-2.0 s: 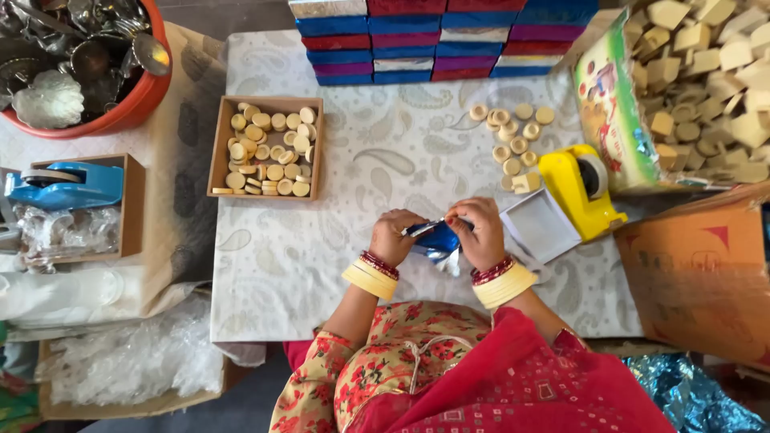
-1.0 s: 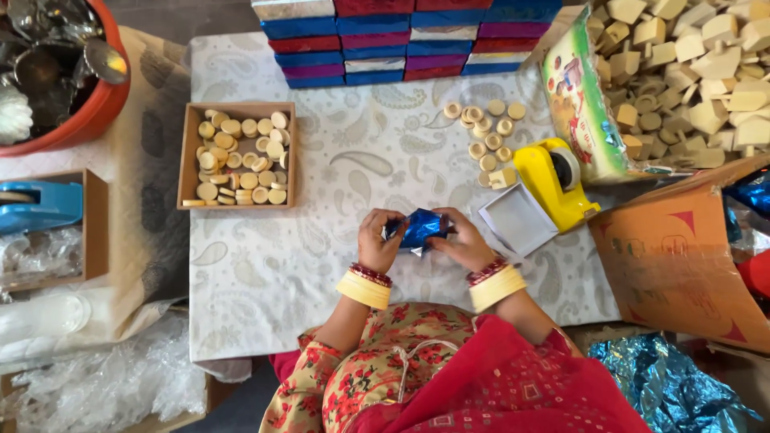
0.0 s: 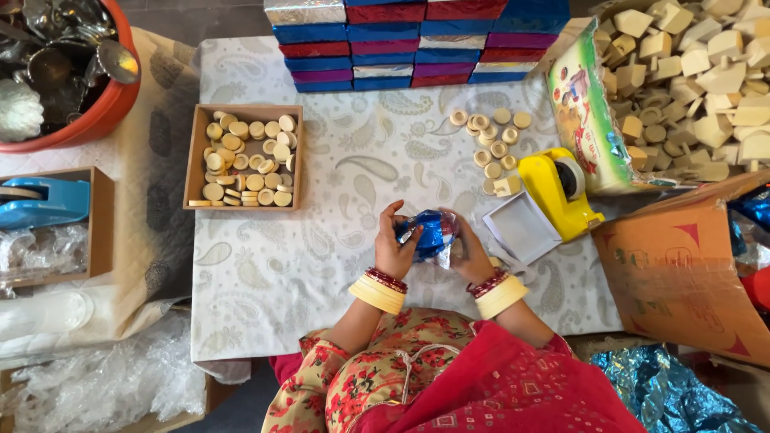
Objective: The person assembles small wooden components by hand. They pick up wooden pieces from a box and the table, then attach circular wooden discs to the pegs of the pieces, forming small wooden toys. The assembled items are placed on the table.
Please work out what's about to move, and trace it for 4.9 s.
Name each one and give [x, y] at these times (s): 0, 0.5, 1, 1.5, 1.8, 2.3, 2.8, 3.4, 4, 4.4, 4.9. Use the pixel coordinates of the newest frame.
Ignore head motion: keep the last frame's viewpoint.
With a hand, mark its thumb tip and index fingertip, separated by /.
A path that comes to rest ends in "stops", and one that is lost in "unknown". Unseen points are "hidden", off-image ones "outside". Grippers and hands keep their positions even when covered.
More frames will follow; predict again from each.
left hand: [421, 228]/[399, 202] [433, 248]/[398, 203] [428, 241]/[400, 196] [421, 227]/[431, 208] [400, 197]/[402, 187] [420, 244]/[417, 221] [420, 242]/[422, 224] [426, 244]/[428, 224] [428, 242]/[431, 222] [432, 246]/[430, 223] [431, 239]/[423, 212]
right hand: [433, 259]/[440, 210] [440, 227]/[442, 218] [446, 226]/[440, 213] [440, 233]/[436, 218] [440, 237]/[438, 226] [441, 237]/[436, 223] [440, 239]/[436, 221] [444, 234]/[441, 221] [430, 239]/[439, 203] [431, 222]/[434, 214] [446, 240]/[445, 218]

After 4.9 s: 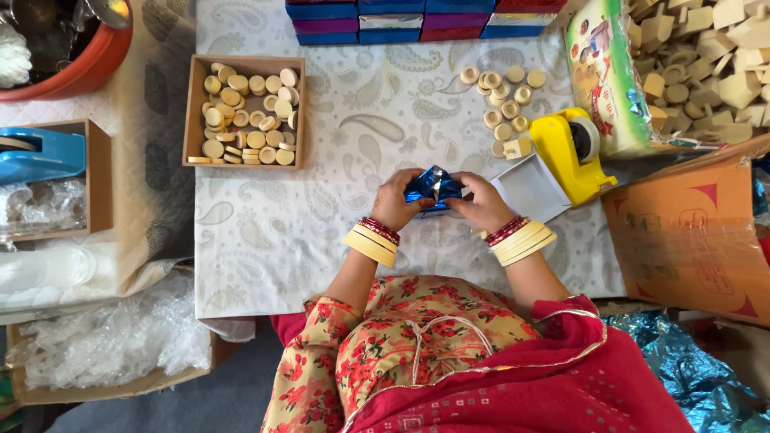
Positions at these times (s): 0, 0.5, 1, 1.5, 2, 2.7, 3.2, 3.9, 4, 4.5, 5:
left hand: [433, 201]/[424, 174] [423, 202]/[418, 191] [439, 206]/[427, 171] [430, 206]/[412, 180] [422, 192]/[416, 184] [384, 196]/[389, 188] [420, 200]/[422, 179] [430, 210]/[426, 192] [431, 207]/[424, 191] [433, 203]/[424, 190] [430, 201]/[421, 192]
right hand: [447, 202]/[447, 180] [441, 196]/[440, 183] [443, 201]/[437, 185] [440, 197]/[435, 179] [445, 201]/[442, 180] [437, 208]/[439, 197] [440, 201]/[435, 187] [432, 198]/[428, 186] [437, 190]/[433, 180] [444, 185]/[445, 177] [442, 197]/[441, 182]

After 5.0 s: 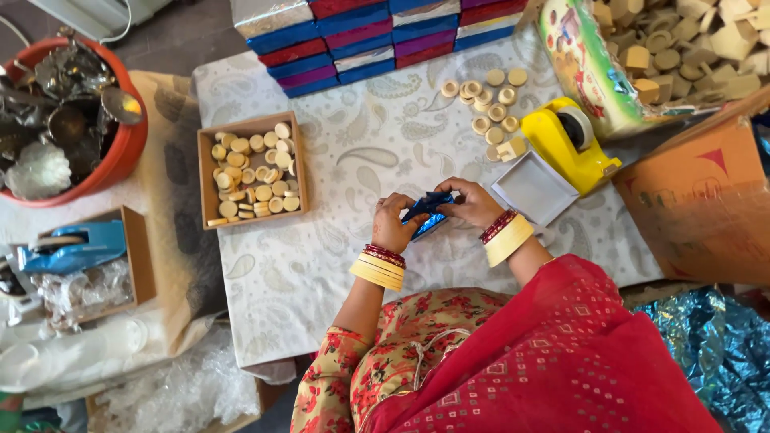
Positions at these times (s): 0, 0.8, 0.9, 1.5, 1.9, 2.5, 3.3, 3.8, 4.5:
blue foil-wrapped box: [428, 214] [425, 204] stops
left hand: [425, 217]/[416, 210] [414, 217]/[416, 192] [411, 214]/[416, 194] [407, 215]/[415, 212] [411, 221]/[418, 215] [416, 216]/[424, 202] [412, 217]/[422, 211] [410, 213]/[419, 205] [421, 211]/[419, 190]
right hand: [438, 211]/[435, 197] [440, 197]/[439, 190] [444, 195]/[437, 188] [453, 204]/[452, 202] [443, 201]/[433, 174] [453, 209]/[441, 206] [438, 205]/[433, 181] [440, 209]/[435, 175] [435, 213]/[432, 179]

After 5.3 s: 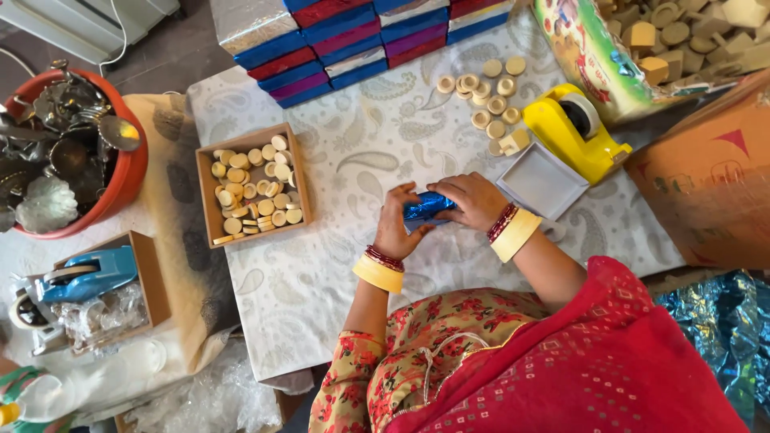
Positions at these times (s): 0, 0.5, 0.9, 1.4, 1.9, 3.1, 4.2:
blue foil-wrapped box: [427, 209] [424, 200] [415, 197] [422, 194] [421, 193] [431, 206] [421, 213]
left hand: [432, 224]/[418, 198] [420, 208]/[404, 187] [418, 202]/[398, 185] [417, 202]/[398, 185] [418, 203]/[399, 185] [429, 202]/[406, 188] [364, 211]/[368, 195]
right hand: [439, 218]/[430, 188] [457, 203]/[464, 159] [617, 149]/[627, 142] [602, 152]/[614, 153] [630, 173]/[647, 160] [440, 203]/[454, 186] [430, 234]/[423, 208]

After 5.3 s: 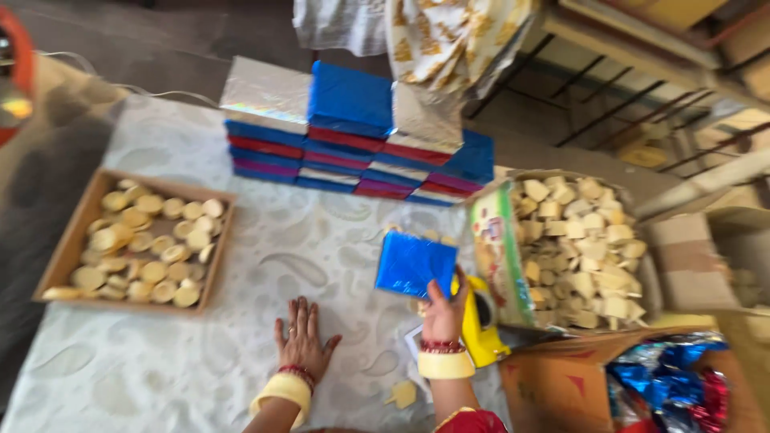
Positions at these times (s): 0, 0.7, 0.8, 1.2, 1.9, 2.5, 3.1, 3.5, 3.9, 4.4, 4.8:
blue foil-wrapped box: [416, 266] [484, 147] [483, 150] [482, 151] [493, 150] stops
wooden spinning top: [432, 303] [432, 303] [432, 303] [432, 303] [432, 303] [432, 303] [411, 287] [539, 273] [494, 255] [406, 300] [406, 300]
left hand: [336, 331]/[309, 301] [336, 326]/[318, 299] [336, 324]/[318, 297] [339, 325]/[321, 297] [333, 326]/[318, 294] [333, 312]/[320, 286] [324, 321]/[309, 297] [339, 337]/[326, 314] [335, 337]/[321, 315] stops
right hand: [432, 284]/[458, 264] [498, 154]/[504, 154] [498, 155]/[501, 154] [491, 154]/[497, 157] [340, 382]/[351, 347] [370, 369]/[374, 345] [414, 305]/[415, 286] [535, 277]/[561, 262] [486, 260]/[502, 247] [563, 221]/[586, 214] [576, 228]/[603, 223]

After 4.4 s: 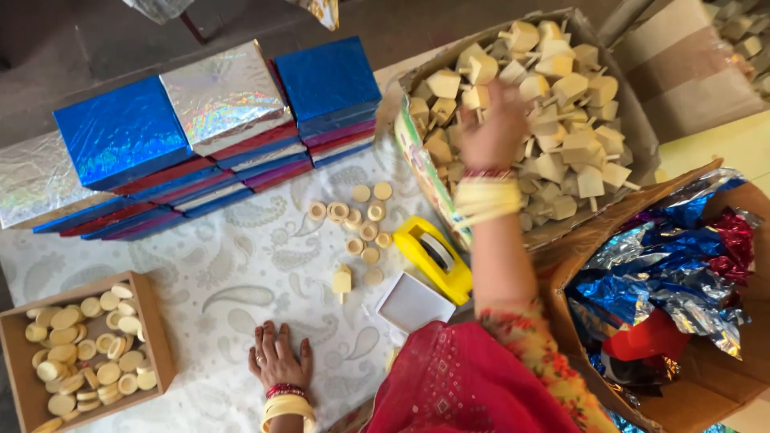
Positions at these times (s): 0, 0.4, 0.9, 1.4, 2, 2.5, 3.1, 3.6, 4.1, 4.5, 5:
cardboard tray of wooden discs: [84, 352] [84, 352] [84, 352] [84, 352] [84, 352] [84, 352] [84, 352] [84, 352] [83, 351] [96, 362] [121, 420]
wooden spinning top: [342, 281] [342, 281] [342, 281] [334, 284] [251, 294] stops
wooden spinning top: hidden [511, 89] [474, 154] [353, 246] [214, 284] stops
wooden spinning top: hidden hidden hidden hidden hidden hidden [429, 176] [250, 305] [243, 314] [238, 321] [238, 321]
wooden spinning top: hidden hidden hidden hidden hidden hidden hidden [186, 298] [112, 350] stops
left hand: [303, 340]/[282, 325] [302, 338]/[280, 324] [303, 332]/[284, 316] [300, 338]/[281, 321] [300, 330]/[283, 322] [298, 331]/[283, 324] [305, 331]/[290, 322] [300, 331]/[284, 321] [313, 324]/[292, 307] [304, 324]/[288, 313] [304, 323]/[290, 316]
right hand: [466, 107]/[489, 83] [490, 104]/[523, 77] [470, 169]/[475, 140] [321, 305]/[329, 280] [322, 242]/[326, 215] [512, 195]/[523, 148] [404, 187]/[429, 158] [243, 300]/[224, 274] [147, 414]/[125, 389] [158, 411]/[157, 404] outside

